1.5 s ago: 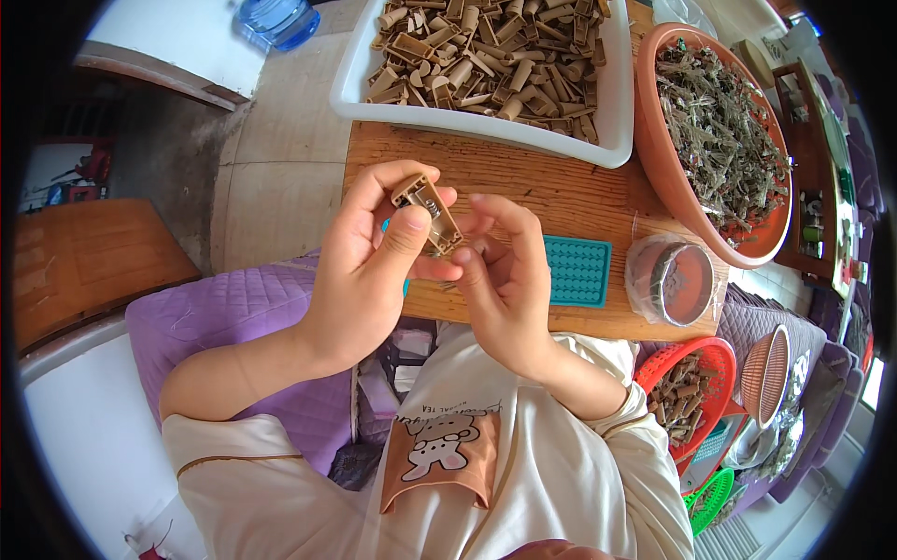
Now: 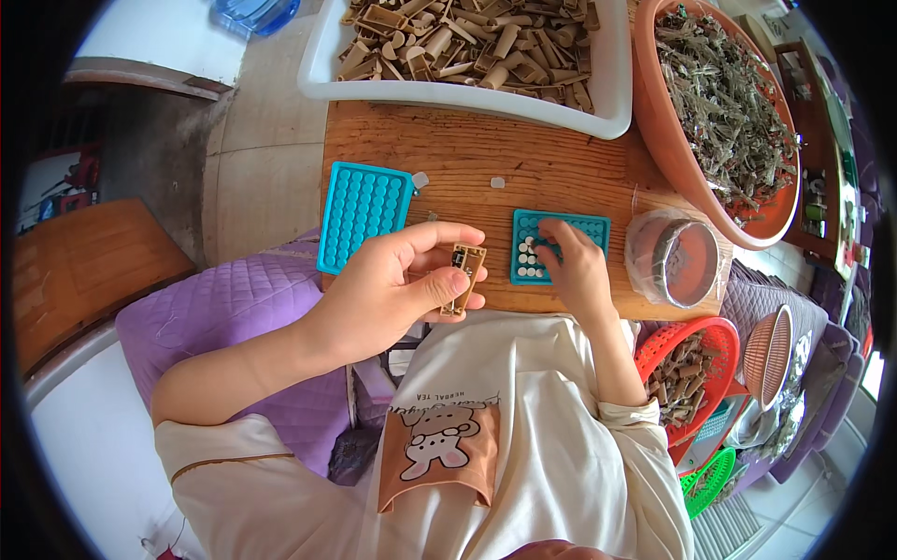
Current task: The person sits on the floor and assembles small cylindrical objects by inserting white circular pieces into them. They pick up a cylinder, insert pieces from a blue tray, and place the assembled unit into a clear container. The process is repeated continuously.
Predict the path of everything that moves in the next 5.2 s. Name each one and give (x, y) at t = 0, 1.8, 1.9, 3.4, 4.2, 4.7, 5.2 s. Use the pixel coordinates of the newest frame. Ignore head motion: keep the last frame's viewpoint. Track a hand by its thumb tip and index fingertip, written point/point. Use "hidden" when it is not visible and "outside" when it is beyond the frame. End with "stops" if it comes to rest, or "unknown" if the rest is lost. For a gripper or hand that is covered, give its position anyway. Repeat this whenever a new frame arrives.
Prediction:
brown half-cylinder shell with LED wire: (464, 277) (475, 294) (474, 291) (482, 301) (458, 289) (474, 289) (472, 289)
white button cell batteries: (540, 244) (482, 302) (479, 298) (493, 307) hidden hidden hidden
left hand: (468, 274)/(479, 240) (460, 307)/(484, 276) (460, 306)/(484, 275) (460, 321)/(484, 285) (463, 307)/(472, 281) (478, 308)/(494, 287) (479, 301)/(494, 279)
right hand: (547, 246)/(547, 228) (488, 302)/(506, 304) (487, 299)/(502, 303) (488, 312)/(508, 304) (474, 302)/(468, 231) (520, 30)/(523, 18) outside

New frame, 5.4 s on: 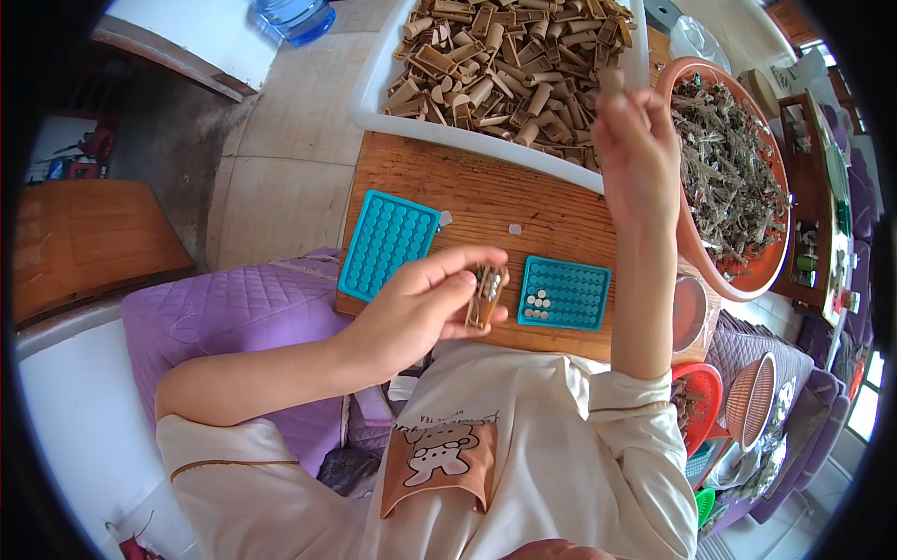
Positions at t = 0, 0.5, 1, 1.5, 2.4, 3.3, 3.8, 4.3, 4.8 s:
brown half-cylinder shell with LED wire: (485, 297) (480, 266) (478, 254) (481, 266) (455, 253) (518, 302) (516, 315) (480, 294) (484, 301)
brown half-cylinder cover: (611, 84) (530, 246) (492, 264) (501, 269) (466, 254) (518, 302) (516, 315) (485, 296) (486, 301)
left hand: (473, 276)/(500, 261) (474, 262)/(487, 233) (478, 276)/(487, 231) (482, 286)/(492, 240) (491, 279)/(477, 247) (509, 331)/(521, 274) (501, 328)/(498, 281) (483, 309)/(492, 273) (482, 284)/(494, 289)
right hand: (615, 102)/(626, 100) (526, 273)/(529, 239) (475, 292)/(483, 259) (481, 287)/(493, 262) (420, 284)/(421, 262) (504, 322)/(539, 282) (516, 351)/(546, 301) (496, 332)/(490, 330) (679, 327)/(675, 314)

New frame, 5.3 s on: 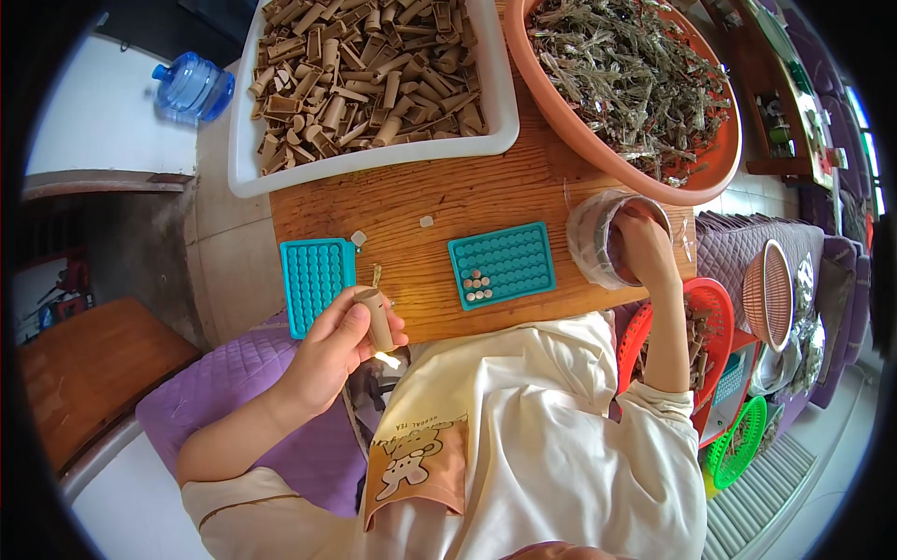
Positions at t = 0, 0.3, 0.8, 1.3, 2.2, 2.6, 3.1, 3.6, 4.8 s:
brown half-cylinder shell with LED wire: (374, 319) (378, 321) (392, 328) (394, 330) (389, 332) (391, 330) (629, 306) hidden hidden
brown half-cylinder cover: (377, 319) (380, 321) (392, 328) (394, 330) (389, 332) (391, 330) (629, 306) hidden hidden
small clear plastic tab: hidden hidden (503, 289) (401, 308) (398, 307) (399, 313) hidden hidden hidden
left hand: (360, 301)/(386, 304) (364, 302)/(390, 304) (366, 300)/(410, 310) (370, 303)/(413, 313) (364, 300)/(408, 314) (373, 306)/(406, 320) (392, 321)/(415, 321) (389, 323)/(404, 322) (306, 263)/(333, 251)
right hand: (626, 232)/(617, 221) (636, 226)/(633, 216) (516, 277)/(514, 271) (410, 306)/(415, 303) (408, 300)/(410, 300) (406, 306)/(405, 304) (648, 310)/(647, 297) (640, 213)/(628, 184) (400, 200)/(392, 182)

